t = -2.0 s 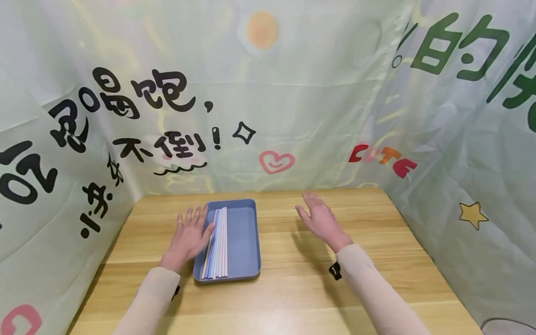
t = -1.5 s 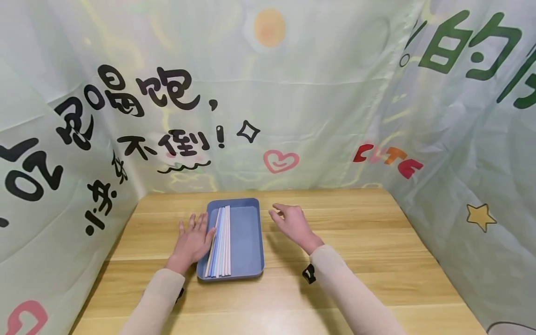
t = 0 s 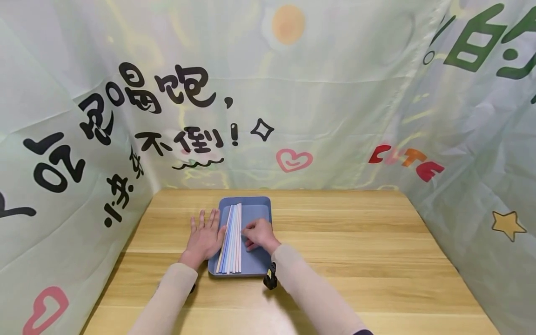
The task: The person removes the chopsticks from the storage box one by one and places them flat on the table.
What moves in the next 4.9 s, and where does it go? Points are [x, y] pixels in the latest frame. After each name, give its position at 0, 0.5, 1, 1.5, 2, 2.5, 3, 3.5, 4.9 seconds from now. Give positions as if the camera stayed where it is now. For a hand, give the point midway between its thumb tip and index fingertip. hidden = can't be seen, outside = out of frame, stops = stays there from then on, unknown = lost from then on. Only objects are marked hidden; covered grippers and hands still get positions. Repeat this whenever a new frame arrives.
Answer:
pale pink chopstick: [240, 238] [240, 238] [240, 237] [242, 237] [245, 238] [246, 238] [246, 237] [252, 230] [289, 233]
right hand: [246, 233] [243, 235] [242, 235] [244, 235] [246, 237] [248, 237] [248, 237] [254, 227] [292, 231]

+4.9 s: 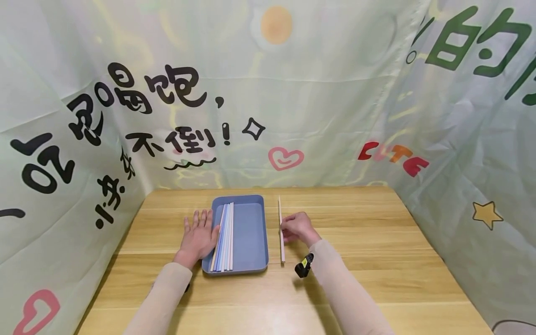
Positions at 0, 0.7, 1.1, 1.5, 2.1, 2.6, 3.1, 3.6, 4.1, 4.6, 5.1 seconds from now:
right hand: [285, 228] [283, 231] [282, 232] [282, 233] [280, 224] [265, 217] [250, 222] [241, 231] [236, 235] stops

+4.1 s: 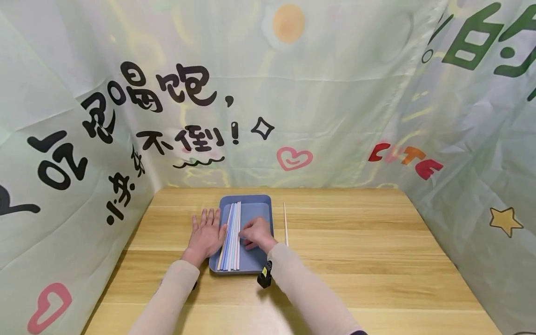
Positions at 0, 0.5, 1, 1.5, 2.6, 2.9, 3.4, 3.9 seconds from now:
pale pink chopstick: [240, 235] [240, 235] [239, 235] [241, 236] [244, 236] [244, 236] [251, 230] [260, 222]
right hand: [244, 235] [243, 237] [244, 237] [244, 237] [246, 240] [245, 239] [252, 232] [262, 224]

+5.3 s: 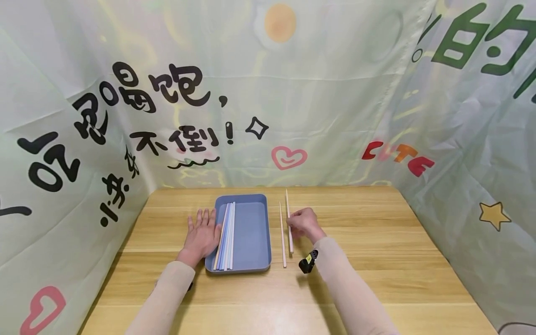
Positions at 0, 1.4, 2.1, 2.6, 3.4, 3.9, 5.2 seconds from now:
right hand: [292, 223] [293, 231] [293, 233] [294, 234] [287, 222] [267, 219] [237, 234]

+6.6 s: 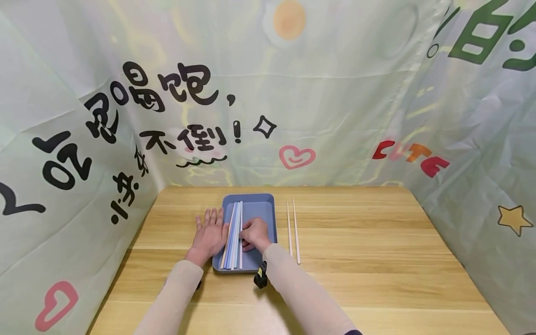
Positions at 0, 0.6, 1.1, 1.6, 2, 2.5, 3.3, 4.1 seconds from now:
pale pink chopstick: [241, 234] [242, 235] [244, 234] [248, 230] [252, 225] [264, 218] [291, 220] [303, 227]
right hand: [245, 236] [244, 236] [245, 235] [249, 231] [254, 228] [268, 219] [294, 221] [307, 228]

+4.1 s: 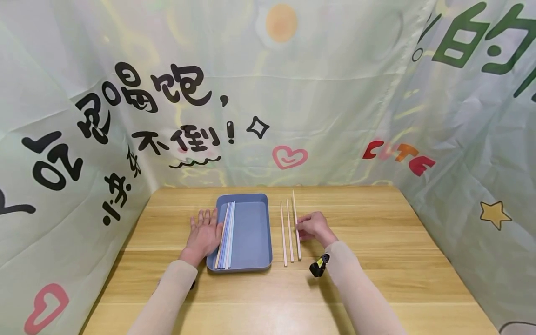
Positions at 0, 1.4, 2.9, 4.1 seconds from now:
right hand: [300, 226] [300, 232] [257, 220] [236, 233]

